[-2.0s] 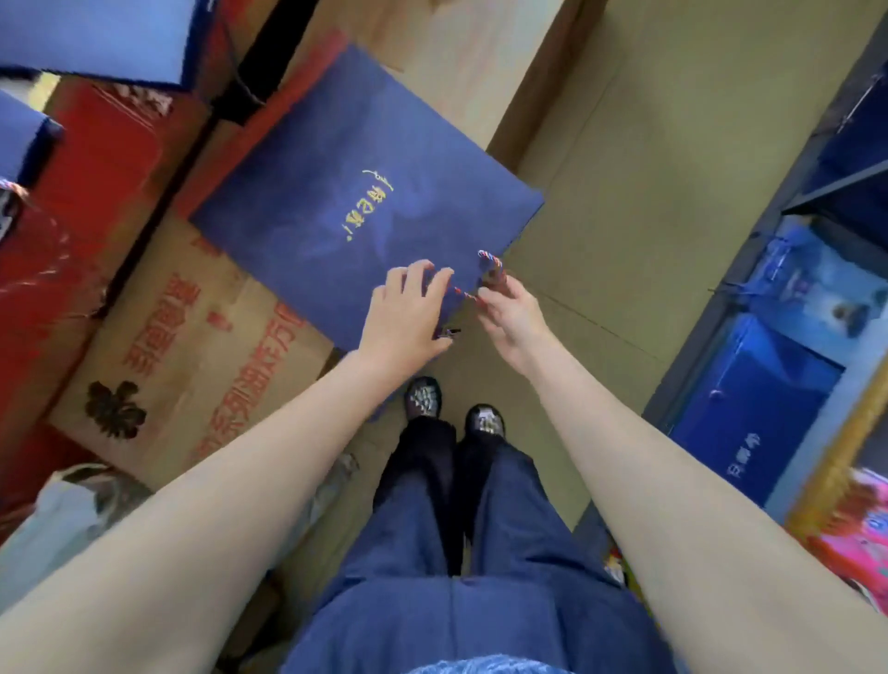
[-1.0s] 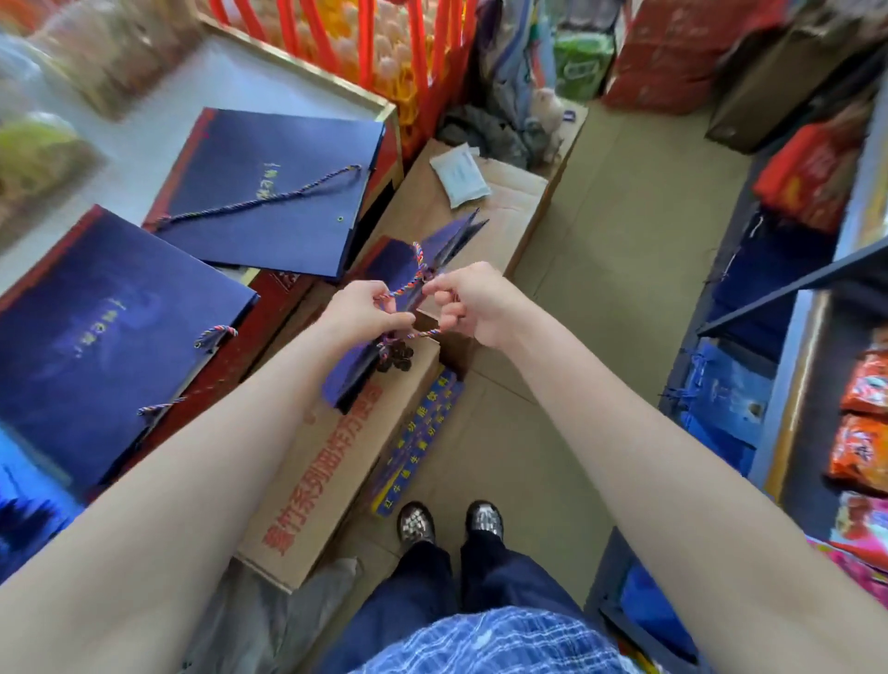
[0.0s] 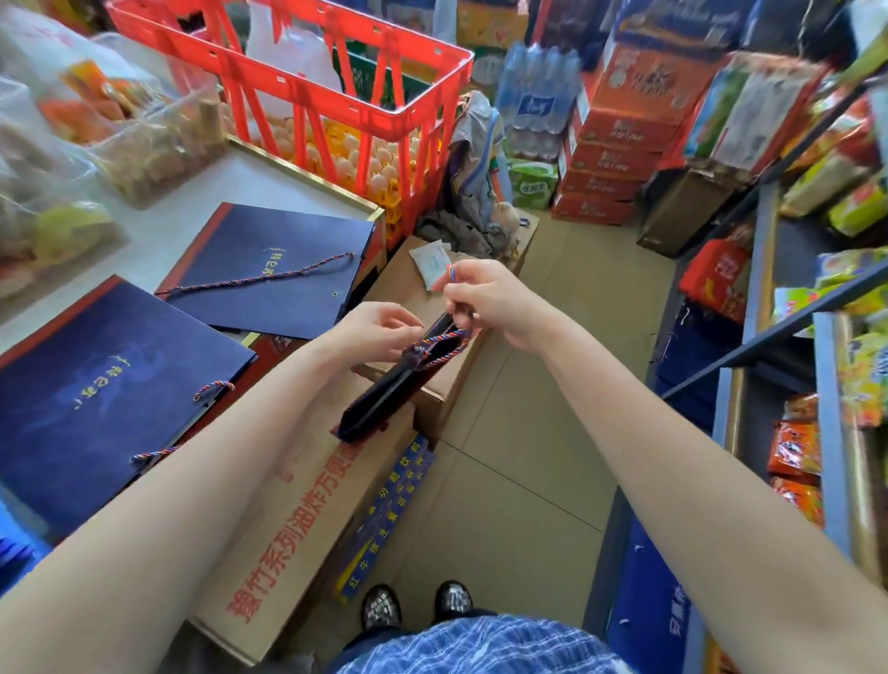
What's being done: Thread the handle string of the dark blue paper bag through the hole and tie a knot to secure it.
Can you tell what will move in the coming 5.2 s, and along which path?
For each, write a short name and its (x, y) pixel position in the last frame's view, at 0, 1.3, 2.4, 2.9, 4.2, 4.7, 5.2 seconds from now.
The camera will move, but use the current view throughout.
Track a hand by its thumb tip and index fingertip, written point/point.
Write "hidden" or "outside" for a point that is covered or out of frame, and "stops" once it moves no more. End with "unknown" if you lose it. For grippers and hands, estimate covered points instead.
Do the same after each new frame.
dark blue paper bag with rope handles: (398, 378) (374, 383) (153, 373) (156, 378) (110, 395) (97, 401) (92, 392)
left hand: (424, 326)/(428, 329) (382, 330)/(365, 350) (152, 479)/(138, 447) (176, 454)/(155, 462) (149, 461)/(96, 451) (140, 468)/(125, 461) (259, 366)/(241, 350)
right hand: (454, 295)/(437, 294) (357, 264)/(400, 283) (240, 376)/(242, 347) (234, 405)/(248, 378) (208, 404)/(205, 355) (224, 383)/(206, 364) (324, 274)/(304, 271)

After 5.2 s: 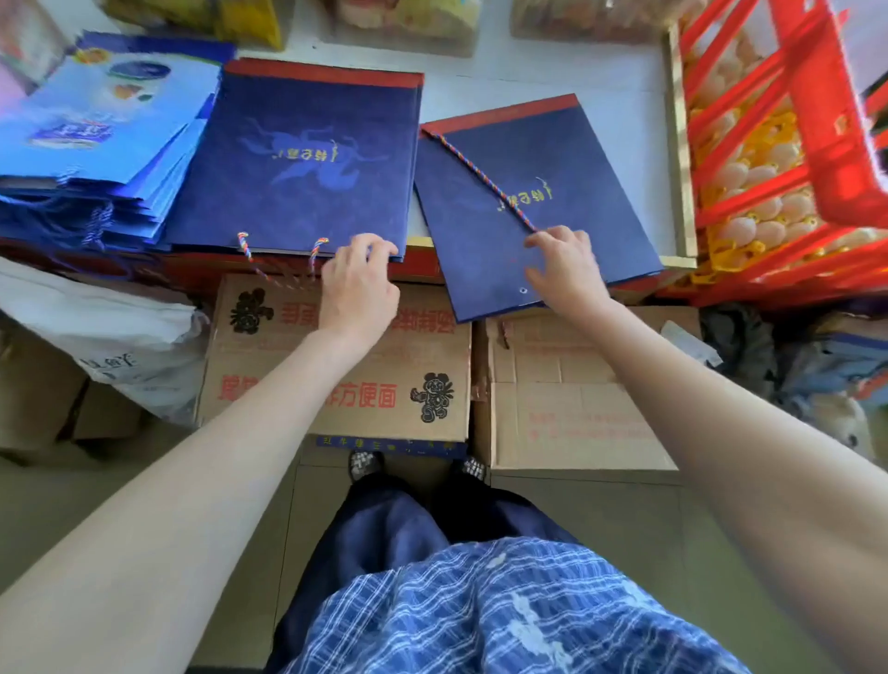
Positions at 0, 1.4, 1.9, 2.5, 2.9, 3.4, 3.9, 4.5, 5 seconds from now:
dark blue paper bag with rope handles: (530, 202) (530, 202) (526, 216) (514, 232) (480, 187) (529, 222) (506, 338) (507, 378) (497, 374)
left hand: (376, 280)/(385, 251) (473, 320)/(472, 299) (467, 294)/(450, 278) (452, 285)/(440, 263) (419, 201)/(407, 173) (401, 167)/(407, 130) (435, 254)/(440, 233) (461, 291)/(468, 279) (451, 288)/(460, 271)
right hand: (535, 266)/(529, 241) (556, 274)/(547, 285) (560, 293)/(546, 291) (521, 334)/(520, 330) (514, 276)/(512, 268) (510, 263)/(497, 252) (506, 367)/(495, 357) (520, 404)/(508, 392) (508, 395)/(493, 385)

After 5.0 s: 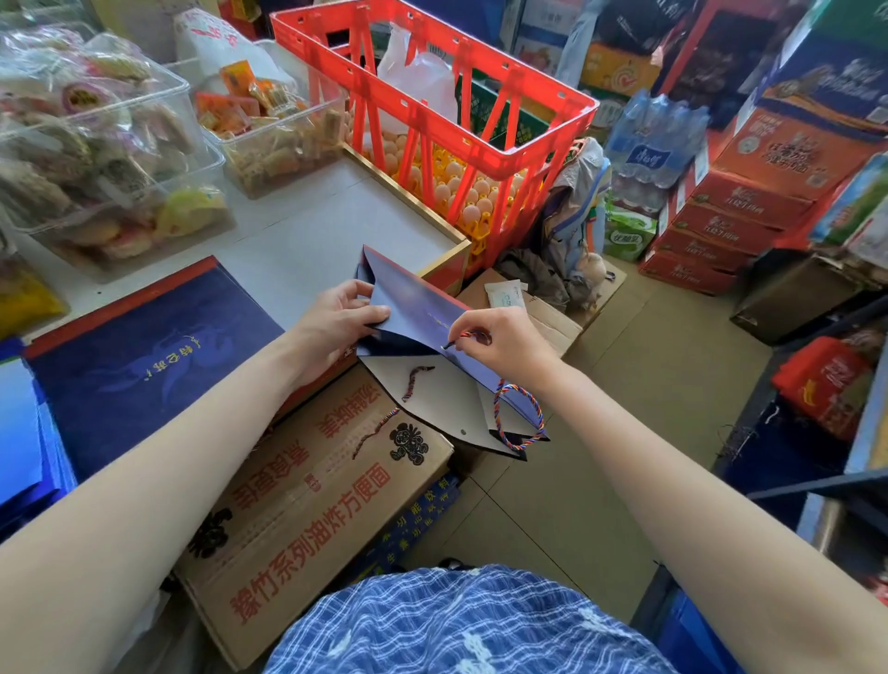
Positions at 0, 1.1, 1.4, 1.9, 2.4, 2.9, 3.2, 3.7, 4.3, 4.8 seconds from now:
dark blue paper bag with rope handles: (441, 354) (457, 374) (482, 387) (454, 424) (452, 417) (438, 418) (450, 422) (459, 416) (462, 401) (458, 375)
left hand: (388, 312)/(388, 297) (456, 319)/(446, 307) (480, 309)/(473, 298) (452, 352)/(446, 345) (432, 341)/(427, 349) (427, 342)/(424, 345) (436, 345)/(430, 346) (434, 346)/(434, 350) (426, 337)/(430, 349) (405, 356)/(393, 345)
right hand: (462, 338)/(450, 342) (459, 318)/(457, 302) (487, 316)/(481, 305) (454, 364)/(452, 353) (440, 348)/(449, 363) (432, 358)/(426, 354) (440, 356)/(436, 362) (439, 349)/(447, 357) (439, 341)/(449, 344) (433, 322)/(426, 308)

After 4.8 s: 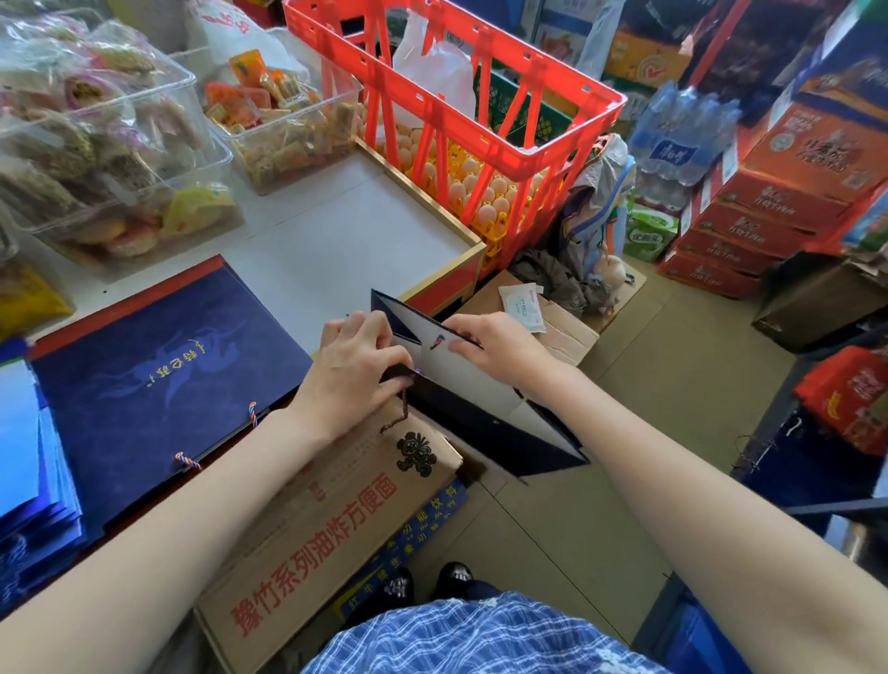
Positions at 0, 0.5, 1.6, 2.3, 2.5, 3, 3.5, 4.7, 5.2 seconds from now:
dark blue paper bag with rope handles: (472, 396) (414, 392) (418, 379) (441, 392) (442, 390) (438, 399) (427, 416) (423, 429) (420, 428)
left hand: (415, 377)/(404, 364) (408, 338)/(403, 345) (349, 354)/(380, 338) (473, 331)/(478, 318) (471, 335)/(482, 322) (470, 345)/(483, 332) (478, 356)/(490, 341) (473, 357)/(473, 363) (485, 365)/(490, 377)
right hand: (446, 339)/(439, 323) (428, 379)/(433, 365) (504, 284)/(502, 287) (489, 342)/(485, 346) (488, 346)/(482, 349) (491, 352)/(492, 357) (489, 360)/(497, 366) (506, 381)/(495, 379) (490, 345)/(489, 348)

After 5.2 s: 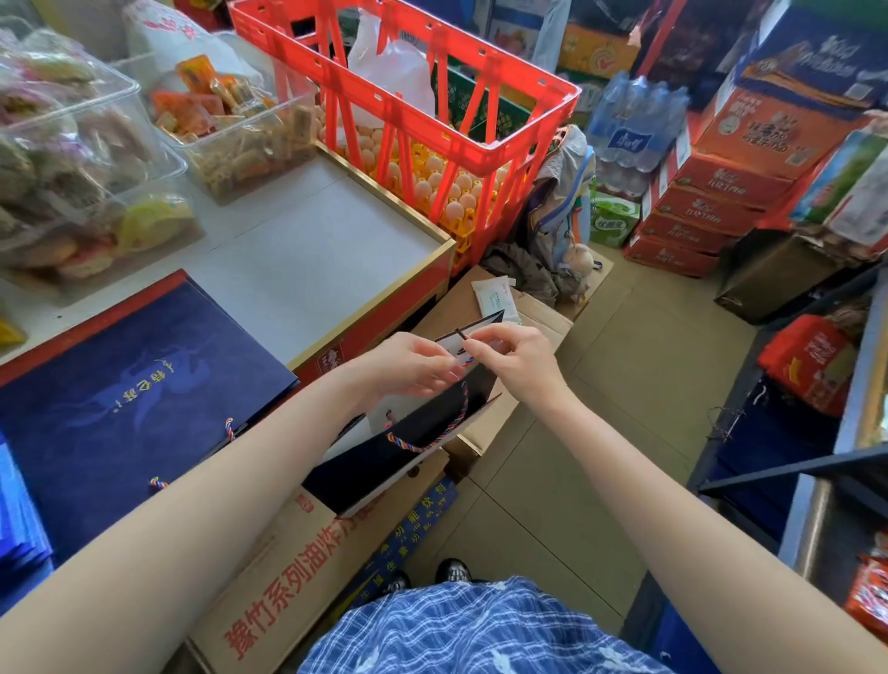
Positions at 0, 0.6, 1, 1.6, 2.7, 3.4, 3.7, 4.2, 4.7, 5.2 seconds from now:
dark blue paper bag with rope handles: (402, 428) (401, 429) (396, 435) (420, 429) (412, 426) (409, 419) (411, 419) (409, 422) (400, 420) (391, 440)
left hand: (462, 360)/(468, 371) (450, 360)/(450, 363) (436, 358)/(441, 362) (448, 366)/(439, 362) (460, 352)/(457, 351) (454, 351)/(448, 341) (456, 348)/(451, 348) (458, 349)/(452, 356) (448, 354)/(440, 360) (440, 362)/(429, 366)
right hand: (466, 340)/(464, 343) (444, 368)/(442, 353) (442, 361)/(433, 358) (450, 341)/(461, 334) (464, 351)/(466, 351) (461, 351)/(454, 353) (462, 347)/(456, 347) (458, 347)/(451, 344) (462, 361)/(457, 358) (458, 368)/(444, 367)

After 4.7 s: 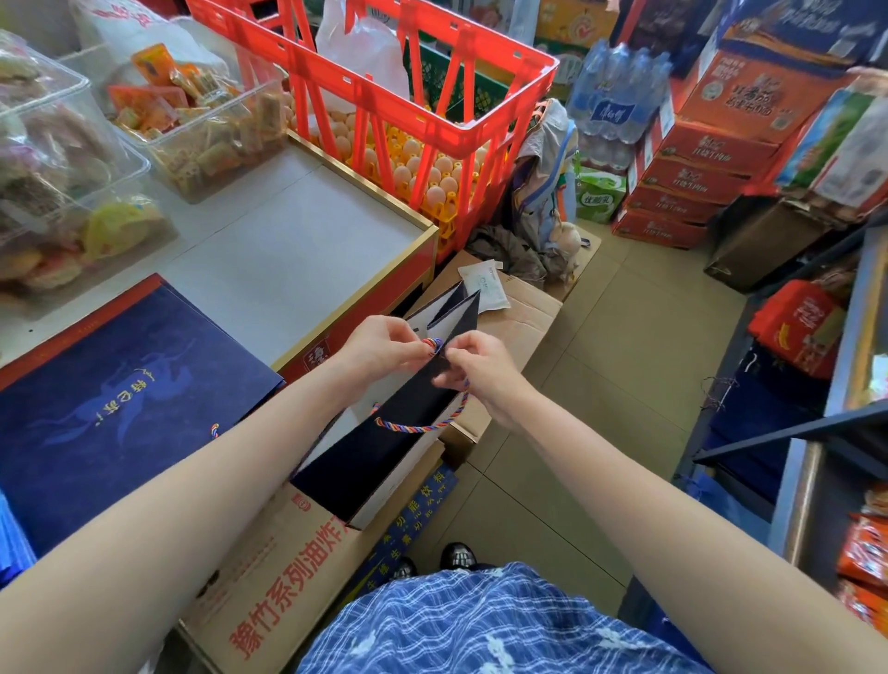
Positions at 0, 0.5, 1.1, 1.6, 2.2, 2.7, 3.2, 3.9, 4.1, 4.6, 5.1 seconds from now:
dark blue paper bag with rope handles: (388, 417) (380, 438) (393, 430) (418, 410) (406, 418) (386, 428) (387, 403) (441, 414) (432, 424) (373, 418) (357, 409)
left hand: (433, 346)/(425, 353) (425, 355)/(415, 360) (438, 355)/(429, 357) (439, 355)/(438, 336) (431, 359)/(431, 348) (416, 359)/(418, 331) (422, 351)/(437, 320) (421, 357)/(421, 338) (419, 358)/(422, 341) (393, 346)/(397, 347) (413, 343)/(407, 350)
right hand: (448, 352)/(443, 350) (444, 360)/(430, 359) (441, 354)/(444, 354) (445, 343)/(437, 327) (431, 353)/(434, 344) (423, 352)/(417, 340) (429, 335)/(429, 329) (467, 368)/(458, 322) (425, 350)/(424, 334) (412, 349)/(413, 350) (406, 354)/(405, 353)

